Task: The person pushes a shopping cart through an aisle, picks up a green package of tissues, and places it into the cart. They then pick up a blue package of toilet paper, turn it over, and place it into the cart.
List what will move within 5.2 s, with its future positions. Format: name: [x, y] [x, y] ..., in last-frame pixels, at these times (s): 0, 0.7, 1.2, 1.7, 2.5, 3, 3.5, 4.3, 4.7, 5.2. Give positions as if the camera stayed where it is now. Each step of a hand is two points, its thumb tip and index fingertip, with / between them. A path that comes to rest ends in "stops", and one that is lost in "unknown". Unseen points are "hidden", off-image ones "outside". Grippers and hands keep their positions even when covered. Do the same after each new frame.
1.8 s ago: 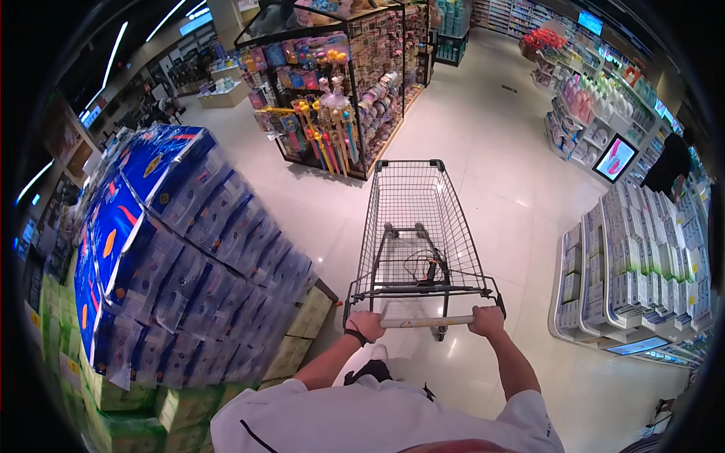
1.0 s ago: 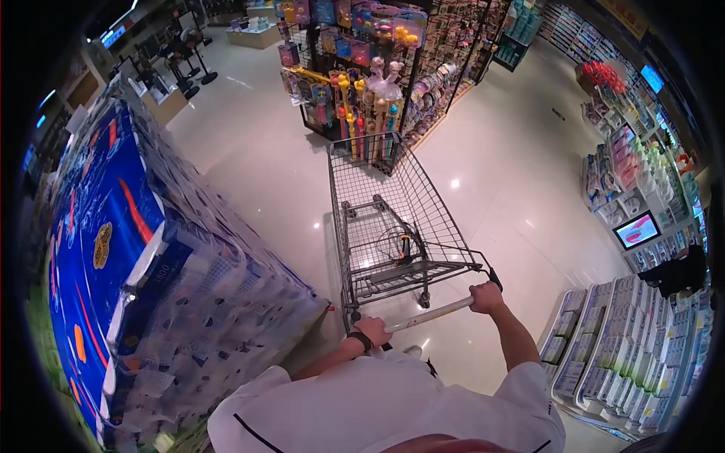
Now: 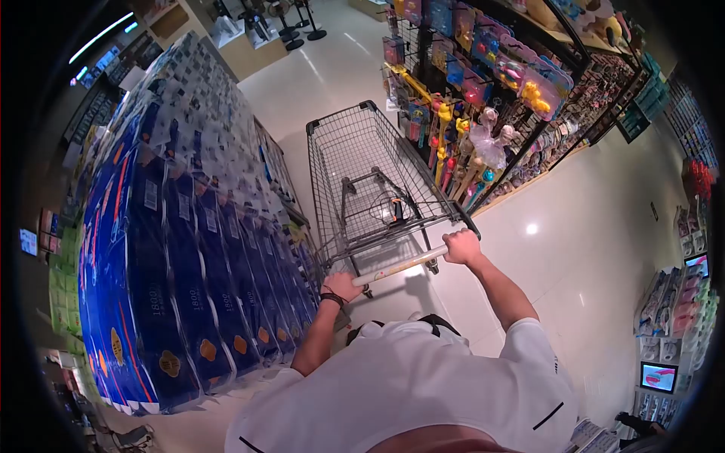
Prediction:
metal shopping cart: [374, 187] [324, 118] [308, 88] [304, 74] [289, 60] [278, 48] [267, 40] [230, 58] [205, 78] [184, 97]
left hand: [362, 287]/[355, 282] [309, 191]/[302, 192] [295, 143]/[291, 145] [298, 122]/[294, 126] [276, 103]/[273, 106] [270, 80]/[267, 82] [263, 64]/[260, 68] [253, 66]/[251, 70] [232, 76]/[231, 80] [212, 85]/[211, 90]
right hand: [450, 251]/[452, 245] [385, 157]/[387, 153] [362, 113]/[364, 112] [357, 91]/[358, 87] [329, 72]/[332, 73] [314, 54]/[317, 53] [300, 40]/[302, 40] [271, 42]/[271, 43] [242, 54]/[242, 55] [215, 69]/[215, 70]

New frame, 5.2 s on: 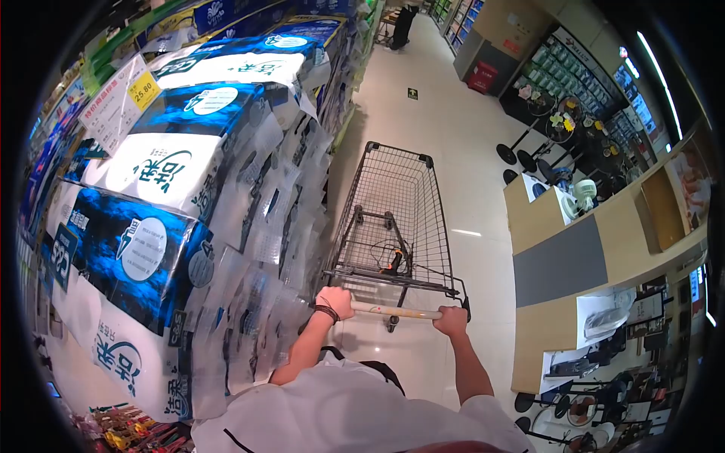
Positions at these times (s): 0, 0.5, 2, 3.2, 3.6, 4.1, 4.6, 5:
metal shopping cart: [392, 226] [404, 179] [410, 89] [402, 57] [395, 48] [394, 42] [389, 38] [374, 34]
left hand: [349, 309]/[342, 303] [362, 249]/[356, 247] [385, 118]/[379, 119] [384, 71]/[380, 72] [382, 62]/[379, 63] [385, 52]/[382, 54] [382, 49]/[378, 50] [376, 44]/[373, 46]
right hand: [438, 318]/[440, 316] [445, 255]/[446, 253] [438, 129]/[439, 128] [424, 81]/[424, 80] [419, 69]/[420, 68] [416, 60]/[417, 59] [410, 52]/[411, 52] [401, 46]/[400, 45]

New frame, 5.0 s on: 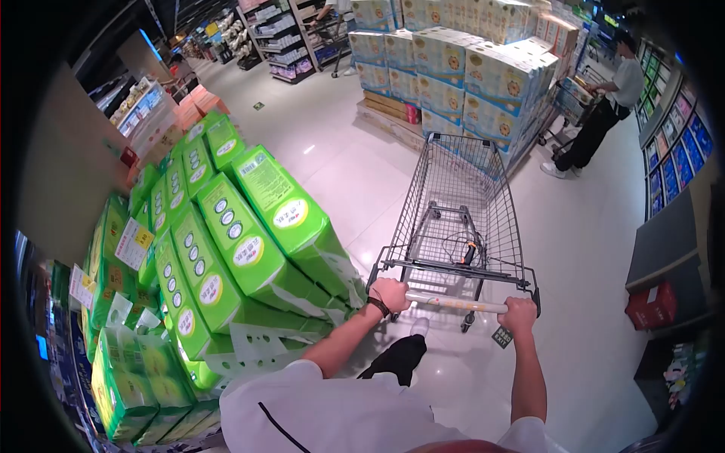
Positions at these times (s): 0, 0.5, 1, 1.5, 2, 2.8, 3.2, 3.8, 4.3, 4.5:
metal shopping cart: [458, 217] [435, 165] [419, 138] [390, 117] [341, 105] [316, 89] [306, 87] [276, 90] [261, 91] [258, 89]
left hand: [405, 299]/[400, 294] [420, 253]/[412, 253] [413, 218]/[404, 219] [388, 185]/[381, 190] [347, 156]/[342, 160] [328, 127]/[324, 131] [319, 123]/[316, 127] [285, 119]/[281, 124] [269, 115]/[265, 120] [264, 113]/[261, 117]
right hand: [506, 312]/[508, 308] [508, 236]/[510, 233] [490, 192]/[492, 188] [456, 151]/[456, 148] [402, 120]/[403, 118] [373, 95]/[372, 93] [359, 90]/[359, 88] [321, 88]/[320, 87] [303, 88]/[303, 87] [298, 85]/[297, 84]

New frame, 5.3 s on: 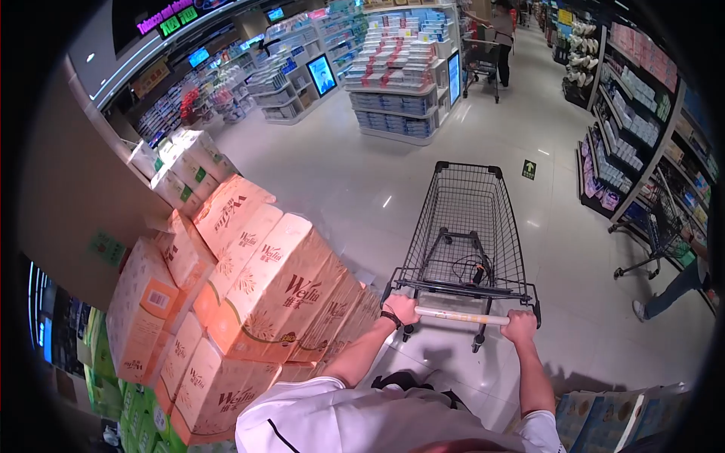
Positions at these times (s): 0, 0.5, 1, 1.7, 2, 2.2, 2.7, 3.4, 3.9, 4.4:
metal shopping cart: [466, 238] [434, 200] [400, 174] [369, 150] [358, 144] [347, 142] [324, 135] [300, 131] [285, 127] [269, 133]
left hand: [416, 313]/[411, 309] [417, 278]/[412, 278] [413, 239]/[409, 243] [389, 196]/[384, 199] [378, 186]/[373, 191] [369, 180]/[365, 185] [347, 164]/[345, 169] [316, 158]/[314, 161] [298, 146]/[297, 150] [283, 150]/[282, 153]
right hand: [507, 324]/[511, 321] [502, 262]/[504, 261] [481, 206]/[482, 204] [436, 159]/[437, 157] [420, 149]/[421, 147] [408, 143]/[409, 140] [379, 130]/[380, 128] [346, 125]/[346, 123] [324, 120]/[324, 119] [305, 123]/[305, 120]

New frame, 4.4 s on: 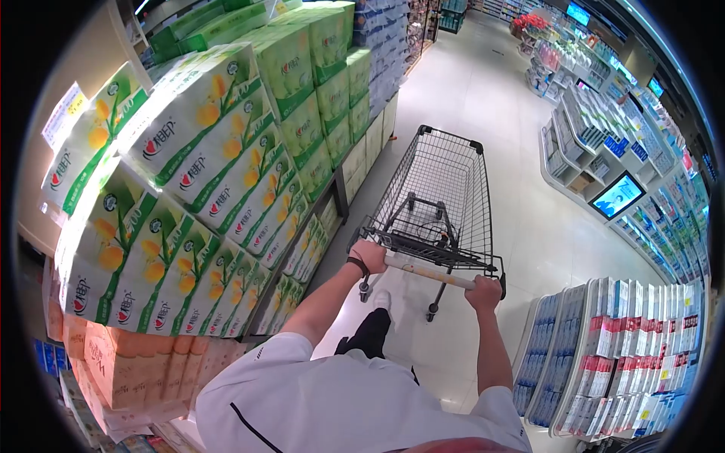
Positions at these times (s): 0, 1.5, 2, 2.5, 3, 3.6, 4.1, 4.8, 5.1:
metal shopping cart: [436, 202] [454, 103] [459, 94] [456, 87] [452, 75] [453, 63] [445, 62] [407, 49] [392, 45]
left hand: [383, 264]/[377, 261] [423, 134]/[423, 125] [432, 130]/[434, 109] [436, 121]/[436, 104] [434, 97]/[435, 84] [441, 80]/[438, 80] [472, 75]/[468, 74] [442, 59]/[438, 58] [427, 53]/[423, 51]
right hand: [472, 286]/[476, 287] [486, 148]/[488, 148] [489, 137]/[491, 136] [489, 125]/[490, 124] [483, 108]/[484, 106] [485, 87]/[485, 86] [494, 71]/[494, 71] [454, 49]/[452, 49] [438, 45]/[435, 44]

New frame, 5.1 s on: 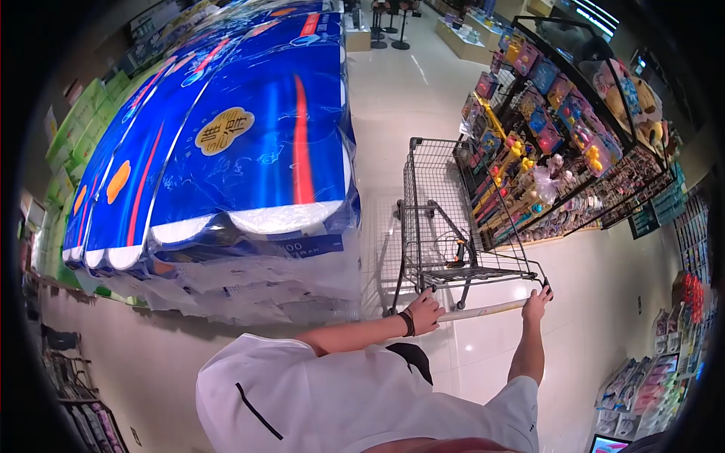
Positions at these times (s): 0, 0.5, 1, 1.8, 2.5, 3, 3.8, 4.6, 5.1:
metal shopping cart: [455, 221] [448, 177] [436, 170] [460, 193] stops
blue toilet paper package: [266, 127] [266, 127] [266, 127] [261, 135] [444, 80] [509, 103] [475, 171] [469, 168] [460, 170]
left hand: [437, 325]/[440, 312] [436, 263]/[437, 249] [413, 296]/[410, 286] [359, 225]/[245, 265] [340, 296]/[277, 263] [403, 141]/[356, 129] [378, 185]/[379, 183] [374, 181]/[376, 180] [374, 155]/[371, 155]
right hand: [532, 301]/[534, 292] [522, 242]/[521, 229] [498, 211]/[488, 198] [336, 14]/[325, 30] [523, 51]/[505, 39] [567, 110]/[561, 98] [526, 163]/[524, 157] [525, 160]/[521, 155] [514, 152]/[507, 149]

